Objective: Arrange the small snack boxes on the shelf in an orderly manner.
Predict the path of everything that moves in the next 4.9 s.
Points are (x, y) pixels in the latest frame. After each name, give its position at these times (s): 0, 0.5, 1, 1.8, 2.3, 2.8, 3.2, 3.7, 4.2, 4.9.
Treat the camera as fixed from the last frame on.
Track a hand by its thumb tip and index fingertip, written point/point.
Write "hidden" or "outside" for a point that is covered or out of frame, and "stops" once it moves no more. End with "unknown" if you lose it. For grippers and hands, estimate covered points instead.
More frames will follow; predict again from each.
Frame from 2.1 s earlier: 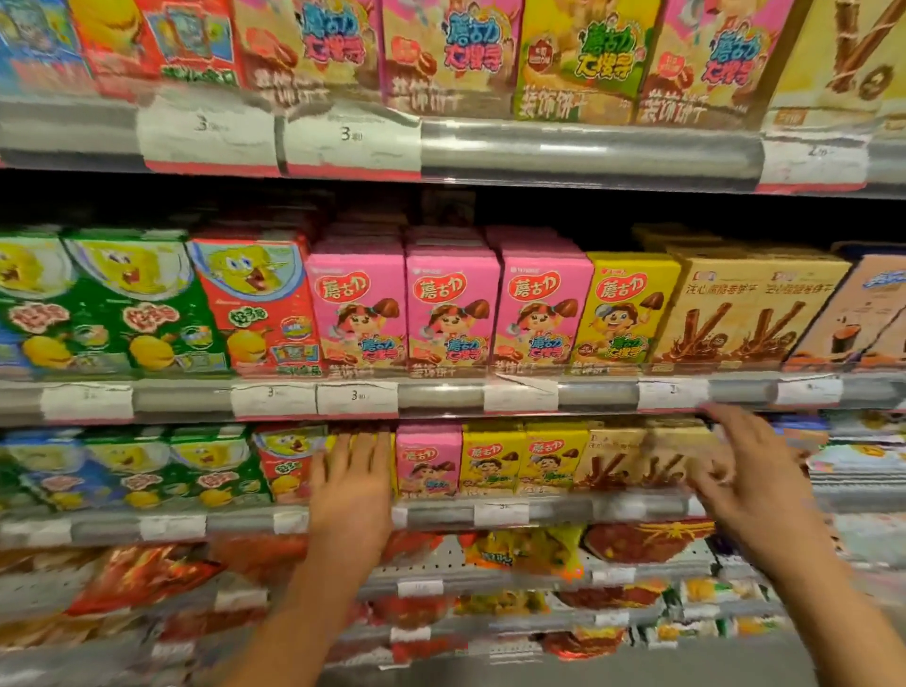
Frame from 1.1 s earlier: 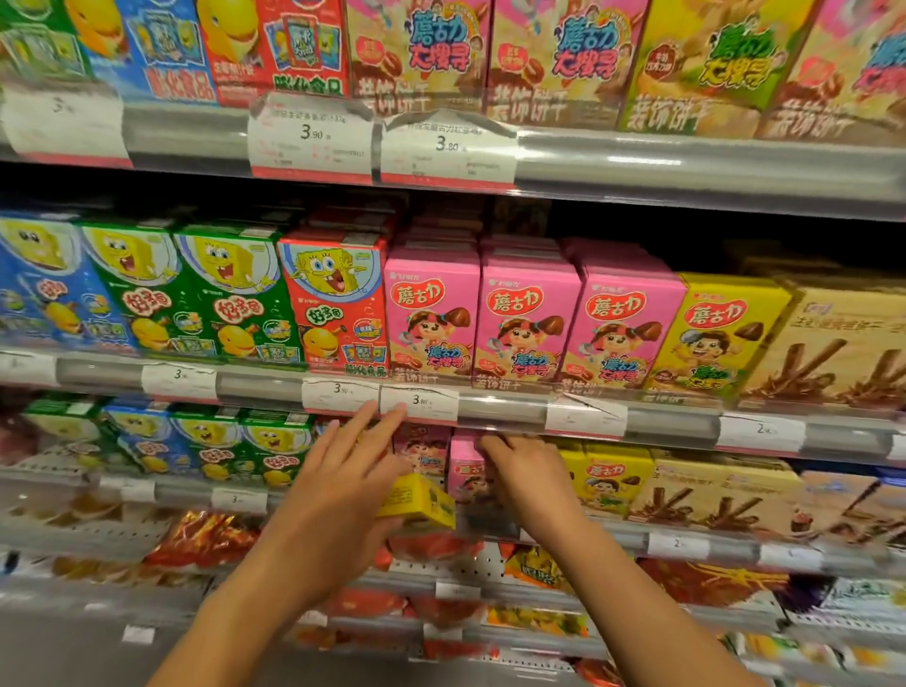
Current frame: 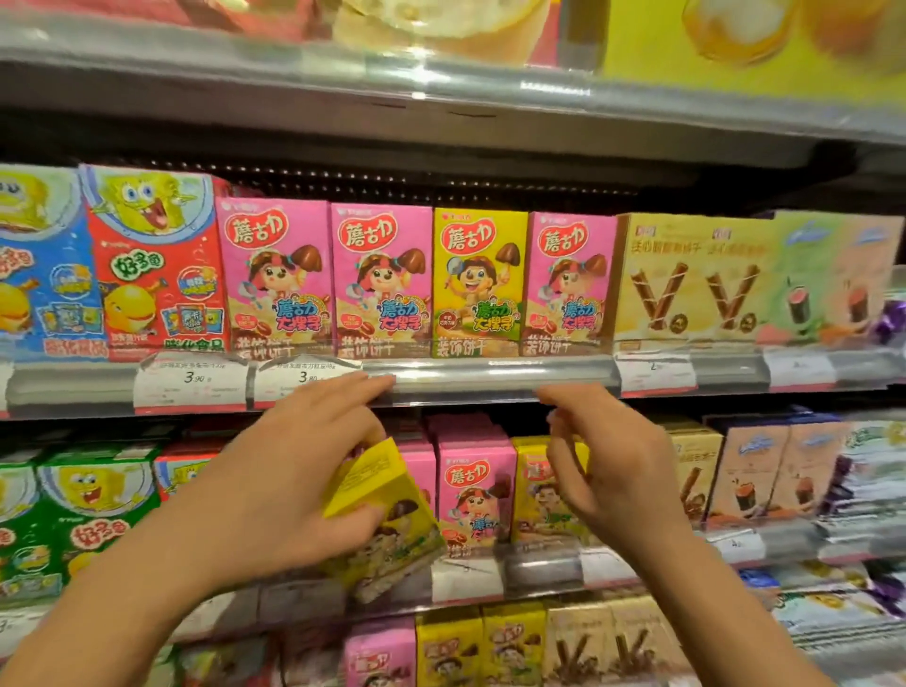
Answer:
yellow chocolate mushroom biscuit box: (382, 520) (390, 500) (389, 505) (382, 526) outside outside outside outside outside outside
pink chocolate mushroom biscuit box: (569, 283) (567, 284) (580, 284) (573, 463) outside outside outside outside outside (302, 675)
left hand: (379, 524)/(380, 470) (385, 506)/(385, 459) (388, 509)/(387, 460) (381, 542)/(381, 483) outside/(226, 673) outside outside outside outside outside/(256, 683)
right hand: (558, 428)/(541, 387) (547, 262)/(575, 194) (592, 264)/(597, 212) (577, 414)/(571, 370) (446, 670)/(438, 621) outside/(374, 661) outside/(315, 664) outside/(301, 663) outside/(309, 661) outside/(299, 665)

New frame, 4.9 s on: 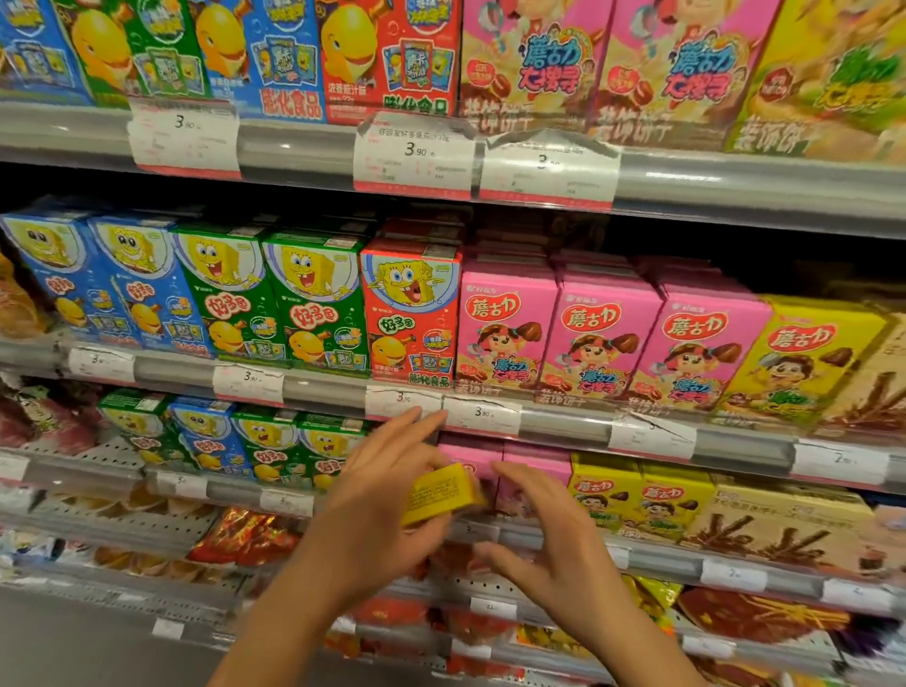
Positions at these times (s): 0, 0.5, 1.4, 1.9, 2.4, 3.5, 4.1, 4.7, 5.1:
yellow chocolate mushroom biscuit box: (442, 497) (618, 465) (620, 463) (616, 465) (616, 465) outside outside outside outside
left hand: (451, 512)/(453, 472) (412, 453)/(420, 440) (405, 451)/(411, 413) (403, 458)/(407, 425) (433, 468)/(434, 438) outside (762, 308)/(786, 214) (777, 302)/(789, 211) (775, 304)/(791, 208)
right hand: (476, 539)/(486, 468) (644, 475)/(651, 445) (651, 481)/(657, 443) (650, 480)/(658, 445) (646, 478)/(655, 447) outside outside outside outside

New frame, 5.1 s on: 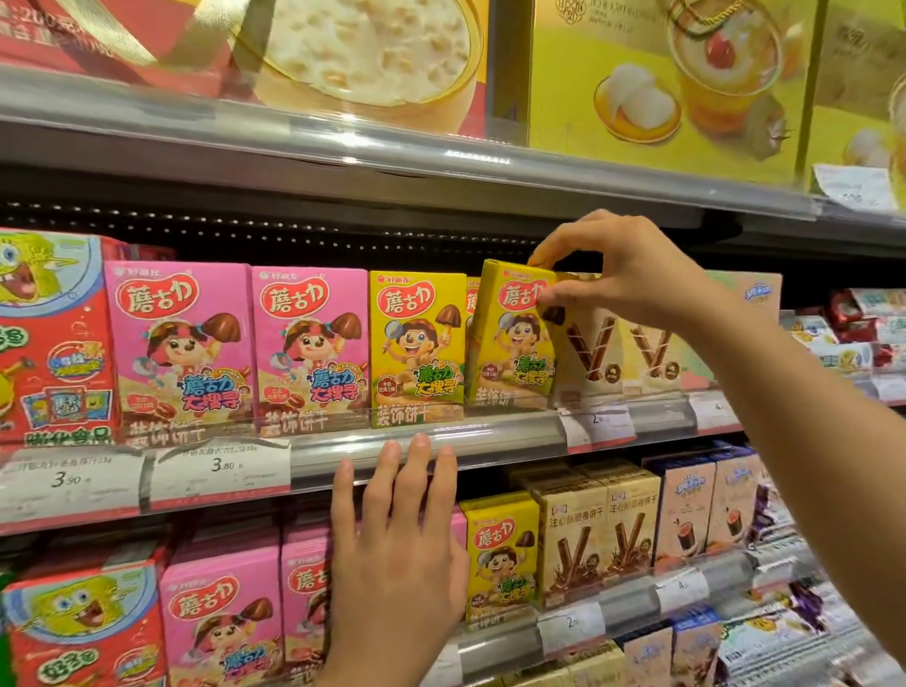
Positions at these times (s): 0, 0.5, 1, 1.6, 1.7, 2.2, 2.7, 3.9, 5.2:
left hand: (443, 531)/(432, 455) (429, 529)/(428, 454) (433, 533)/(432, 453) (432, 538)/(433, 454) (430, 541)/(435, 453) (431, 539)/(431, 454) (440, 538)/(433, 456) (277, 601)/(300, 565) unknown
right hand: (540, 294)/(534, 265) (561, 254)/(545, 246) (573, 287)/(565, 275) (550, 265)/(536, 250) (525, 275)/(513, 256) (505, 288)/(498, 275) (423, 292)/(421, 265) (382, 492)/(364, 463) unknown

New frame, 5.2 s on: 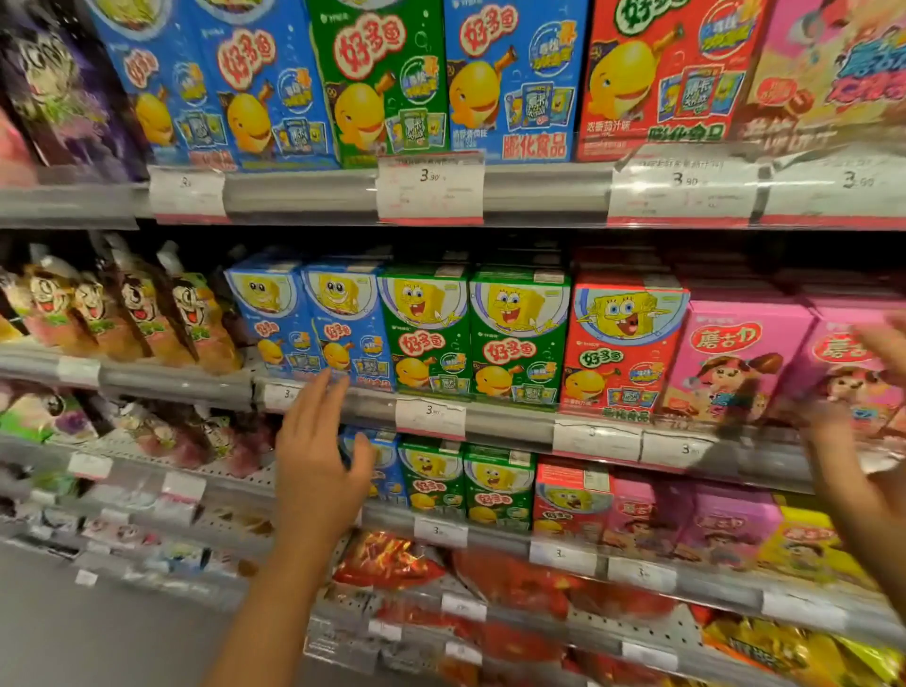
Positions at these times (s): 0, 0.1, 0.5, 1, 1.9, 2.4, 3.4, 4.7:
green SpongeBob snack box: hidden (298, 442) (298, 442) (316, 459) (313, 463) (281, 407) (344, 297) (324, 307)
blue SpongeBob snack box: (512, 57) (512, 57) (512, 57) (512, 57) (512, 57) (512, 57) (526, 42) (530, 178)

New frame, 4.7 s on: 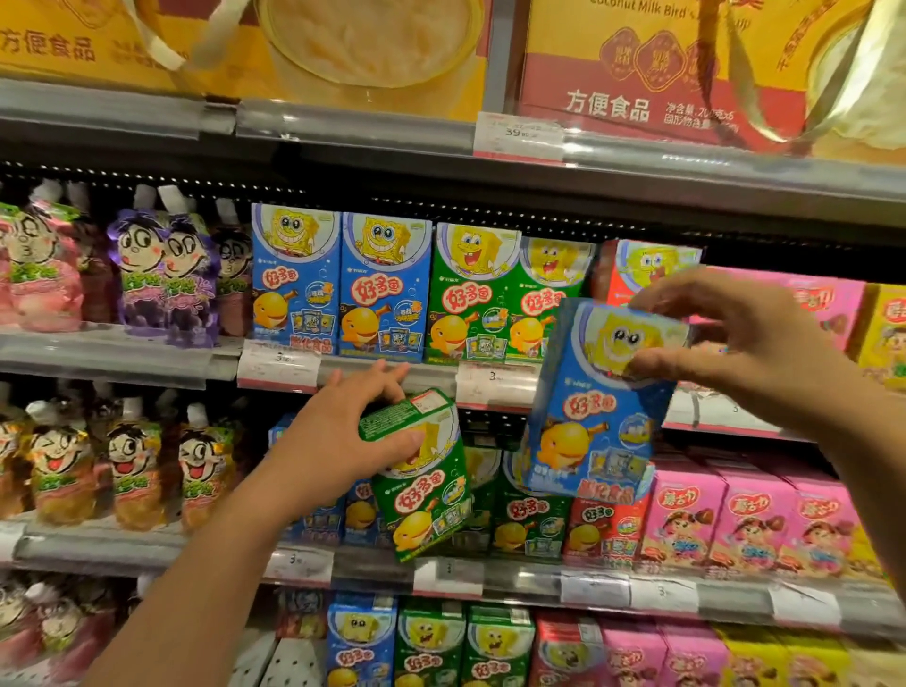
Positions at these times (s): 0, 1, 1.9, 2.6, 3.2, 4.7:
green SpongeBob snack box: (419, 475) (537, 551) (595, 542) (619, 563) (678, 467) (559, 301)
blue SpongeBob snack box: (602, 404) (553, 673) (596, 644) (611, 634) (470, 491) (470, 474)
left hand: (421, 439)/(401, 415) (538, 544)/(533, 516) (620, 663)/(595, 514) (614, 656)/(596, 503) (493, 477)/(466, 426) (493, 468)/(465, 435)
right hand: (633, 357)/(635, 315) (581, 648)/(592, 567) (651, 602)/(629, 511) (619, 601)/(629, 551) (723, 411)/(713, 367) (583, 254)/(580, 225)

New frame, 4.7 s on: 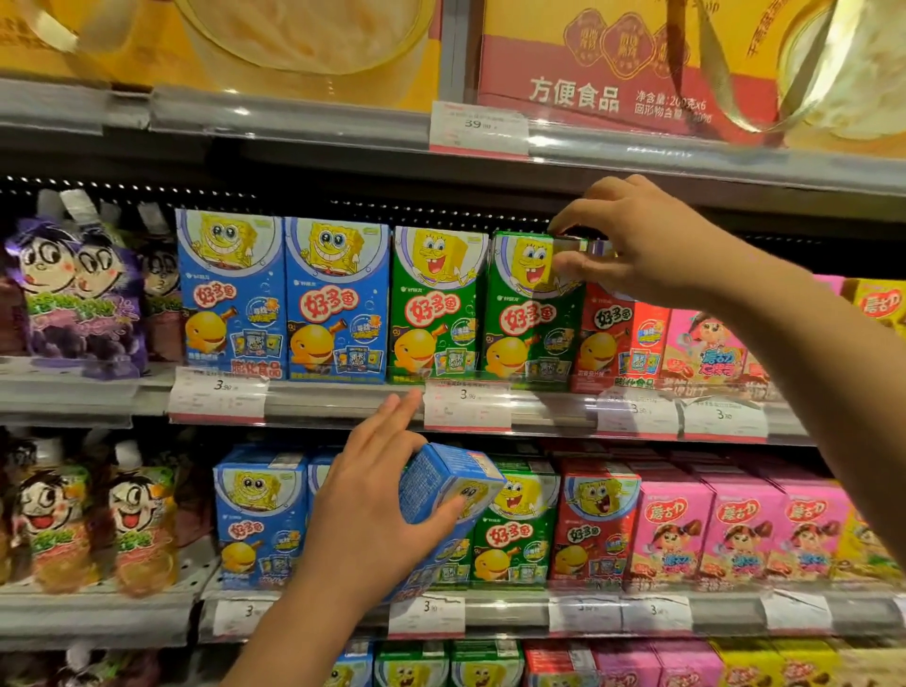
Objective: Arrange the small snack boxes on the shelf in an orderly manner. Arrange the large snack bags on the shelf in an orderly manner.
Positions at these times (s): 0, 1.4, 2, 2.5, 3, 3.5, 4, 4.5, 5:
blue SpongeBob snack box: (442, 510) outside outside (237, 686) outside outside hidden hidden hidden
left hand: (467, 500)/(435, 463) outside/(215, 647) outside outside/(240, 643) (227, 686)/(225, 662) outside outside/(568, 612) outside/(575, 614) outside
right hand: (556, 257)/(551, 225) (444, 606)/(438, 589) outside/(397, 638) outside/(394, 634) outside/(390, 641) outside/(629, 685) outside/(725, 628) outside outside

